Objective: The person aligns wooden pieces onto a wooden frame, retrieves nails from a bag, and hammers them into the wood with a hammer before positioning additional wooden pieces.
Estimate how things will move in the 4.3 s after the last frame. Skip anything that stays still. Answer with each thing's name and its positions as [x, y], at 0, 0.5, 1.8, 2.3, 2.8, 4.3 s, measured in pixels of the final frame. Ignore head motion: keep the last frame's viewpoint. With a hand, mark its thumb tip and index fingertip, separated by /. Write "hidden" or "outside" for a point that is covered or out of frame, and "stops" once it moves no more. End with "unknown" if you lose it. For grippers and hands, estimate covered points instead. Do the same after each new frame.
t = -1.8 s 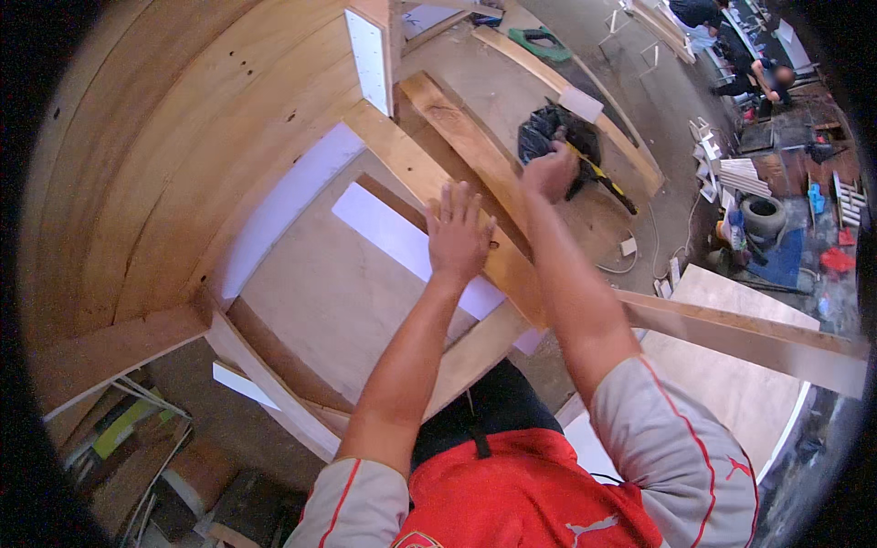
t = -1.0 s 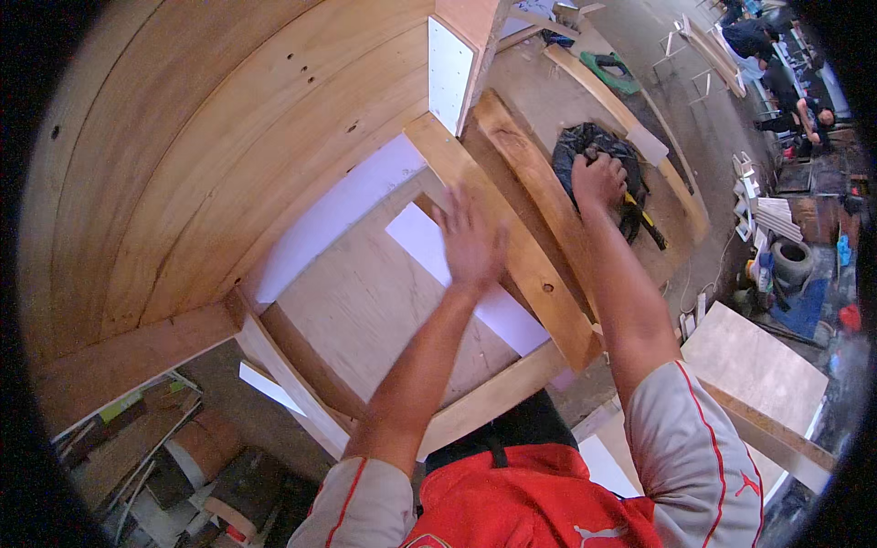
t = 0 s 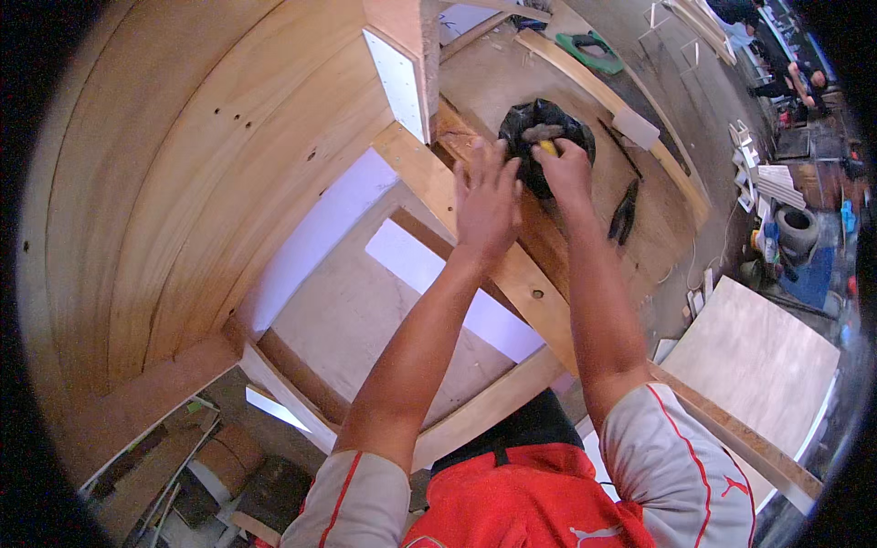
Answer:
yellow-handled hammer: [556, 171] [577, 206] stops
black plastic bag of nails: [543, 144] [545, 146] [528, 143] [528, 145] [527, 145] [522, 140]
left hand: [512, 189]/[505, 153] [545, 173]/[526, 173] [504, 154]/[493, 131] [504, 153]/[495, 129] [506, 153]/[495, 130] [499, 153]/[479, 124]
right hand: [533, 151]/[546, 152] [583, 162]/[597, 162] [554, 133]/[549, 129] [547, 138]/[548, 137] [549, 129]/[545, 130] [530, 138]/[529, 125]

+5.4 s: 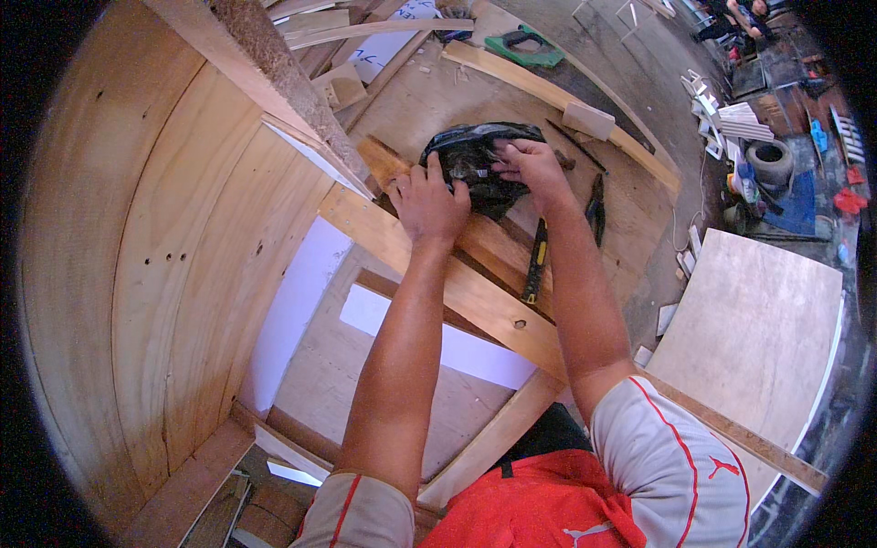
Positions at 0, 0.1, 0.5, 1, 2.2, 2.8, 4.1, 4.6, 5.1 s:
small metal nail: hidden hidden hidden [504, 167] [391, 240] [357, 238] hidden hidden hidden
left hand: [457, 182]/[436, 154] [464, 186]/[460, 156] [467, 197]/[468, 182] [463, 197]/[466, 168] [391, 246]/[386, 242] [361, 240]/[355, 237] [486, 231]/[466, 211] stops
right hand: [504, 149]/[498, 149] [513, 158]/[509, 152] [518, 190]/[520, 181] [506, 172]/[507, 164] [399, 232]/[405, 227] [406, 248]/[410, 238] [491, 184]/[487, 163] [504, 190]/[510, 176] [493, 183]/[498, 181]

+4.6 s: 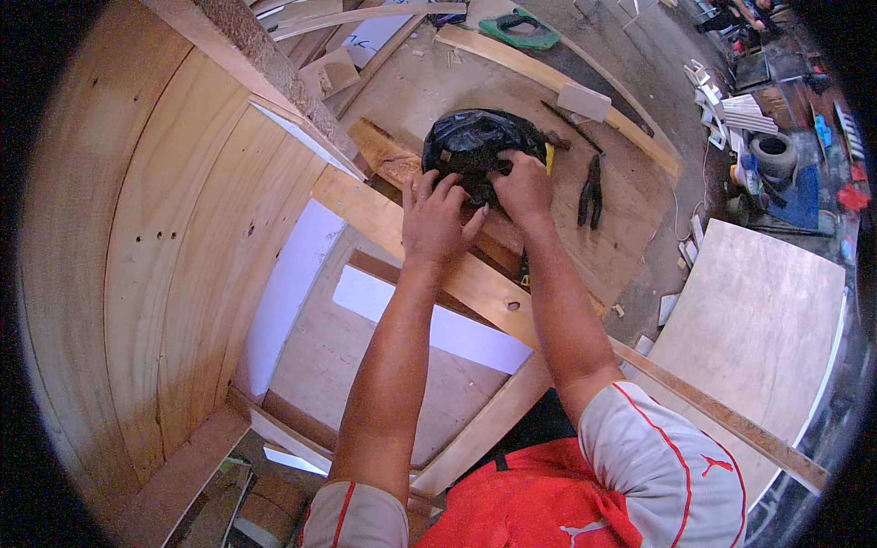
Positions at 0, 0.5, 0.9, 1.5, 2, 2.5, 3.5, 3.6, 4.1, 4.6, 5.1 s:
yellow-handled hammer: [547, 178] [547, 178] [547, 178] [547, 178] [547, 178] [541, 204] [420, 235] [412, 229] [373, 211] [356, 211] [366, 196]
small metal nail: hidden hidden [485, 166] [452, 201] [452, 223] [452, 228] [335, 179] stops
left hand: [484, 210]/[460, 197] [481, 211]/[460, 196] [478, 204]/[462, 189] [441, 204]/[446, 203] [449, 228]/[445, 218] [454, 225]/[446, 224] [339, 182]/[331, 176] [339, 184]/[331, 178] [346, 187]/[340, 181] stops
right hand: [498, 172]/[504, 158] [487, 165]/[493, 163] [501, 167]/[502, 168] [473, 186]/[464, 190] [462, 210]/[463, 212] [540, 210]/[559, 202] [452, 288]/[457, 262] [445, 279]/[450, 252] [416, 258]/[409, 211] [406, 251]/[393, 204] [410, 248]/[398, 201]

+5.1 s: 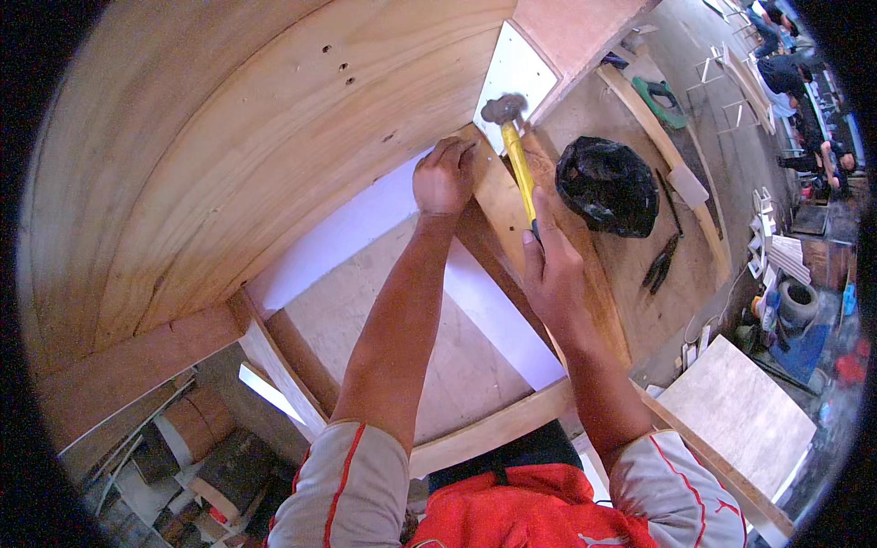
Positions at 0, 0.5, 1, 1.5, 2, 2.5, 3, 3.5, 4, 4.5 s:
yellow-handled hammer: [521, 170] [521, 192] [519, 190] [529, 189] [521, 192] [509, 175] [535, 196] [528, 208] [518, 192] [536, 197]
left hand: [470, 153]/[466, 146] [484, 186]/[469, 162] [524, 206]/[508, 184] [565, 220]/[559, 214] [564, 221]/[559, 213] [561, 222]/[556, 217] [562, 222]/[554, 217] [552, 224]/[543, 217] [557, 216]/[544, 214] [548, 217]/[548, 208]
right hand: [522, 235]/[534, 190] [530, 251]/[540, 208] [533, 245]/[540, 204] [548, 243]/[555, 210] [537, 248]/[546, 210] [541, 233]/[548, 192] [545, 261]/[553, 228] [549, 274]/[559, 233] [538, 257]/[543, 220] [554, 264]/[562, 225]

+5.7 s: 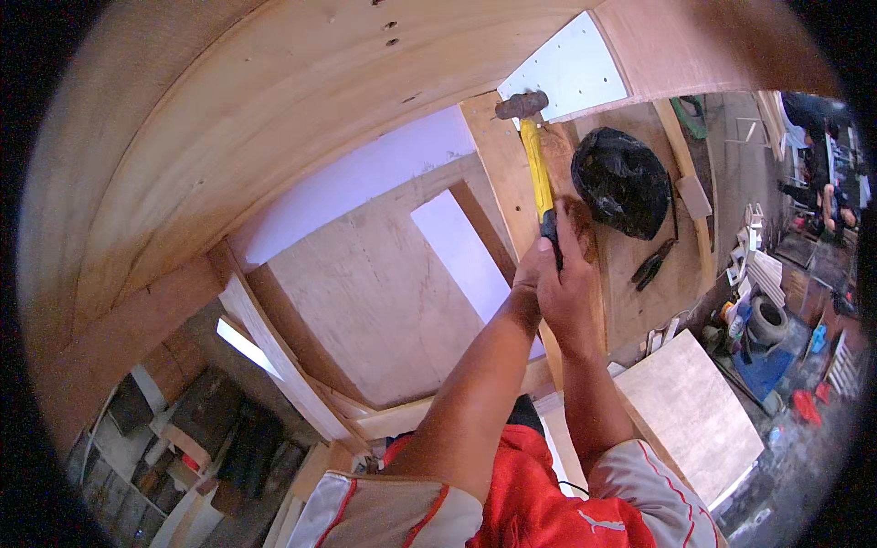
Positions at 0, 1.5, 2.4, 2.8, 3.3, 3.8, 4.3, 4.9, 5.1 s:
yellow-handled hammer: [537, 169] [543, 164] [544, 169] [529, 164] [533, 160] [525, 164] stops
left hand: [570, 253]/[569, 225] [526, 231]/[560, 221] [545, 236]/[570, 227] [546, 242]/[565, 230] [573, 258]/[570, 233] [588, 262]/[585, 231] [577, 265]/[576, 227] [566, 296]/[570, 257] [564, 302]/[564, 262]
right hand: [544, 246]/[558, 208] [527, 242]/[549, 199] [540, 246]/[561, 207] [528, 233]/[552, 195] [525, 236]/[551, 195] [531, 238]/[562, 199] [528, 234]/[549, 194] [512, 244]/[533, 209] [508, 237]/[534, 199]

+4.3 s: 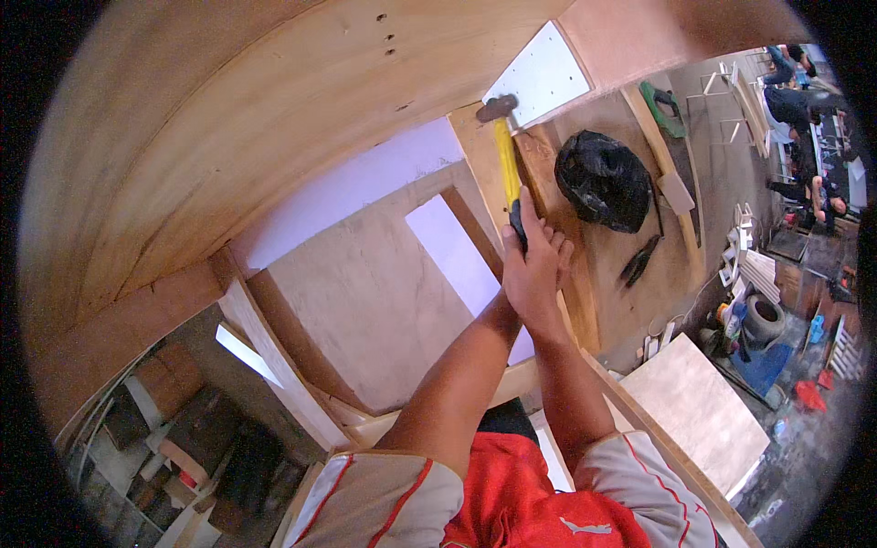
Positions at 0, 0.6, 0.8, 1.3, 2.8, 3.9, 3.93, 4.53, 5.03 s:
yellow-handled hammer: [508, 167] [506, 174] [508, 172] [526, 168] [499, 169] [473, 257] [476, 255] [504, 268] [530, 356]
left hand: [566, 267]/[564, 230] [557, 298]/[559, 259] [556, 305]/[553, 265] [552, 310]/[550, 268] [535, 298]/[538, 268] [541, 320]/[532, 292] [537, 319]/[528, 292] [534, 294]/[528, 290] [513, 379]/[512, 351]
right hand: [517, 234]/[535, 195] [502, 244]/[520, 210] [498, 238]/[521, 202] [496, 238]/[517, 203] [498, 233]/[515, 195] [493, 310]/[507, 278] [494, 310]/[508, 279] [522, 332]/[532, 307] [529, 402]/[537, 384]

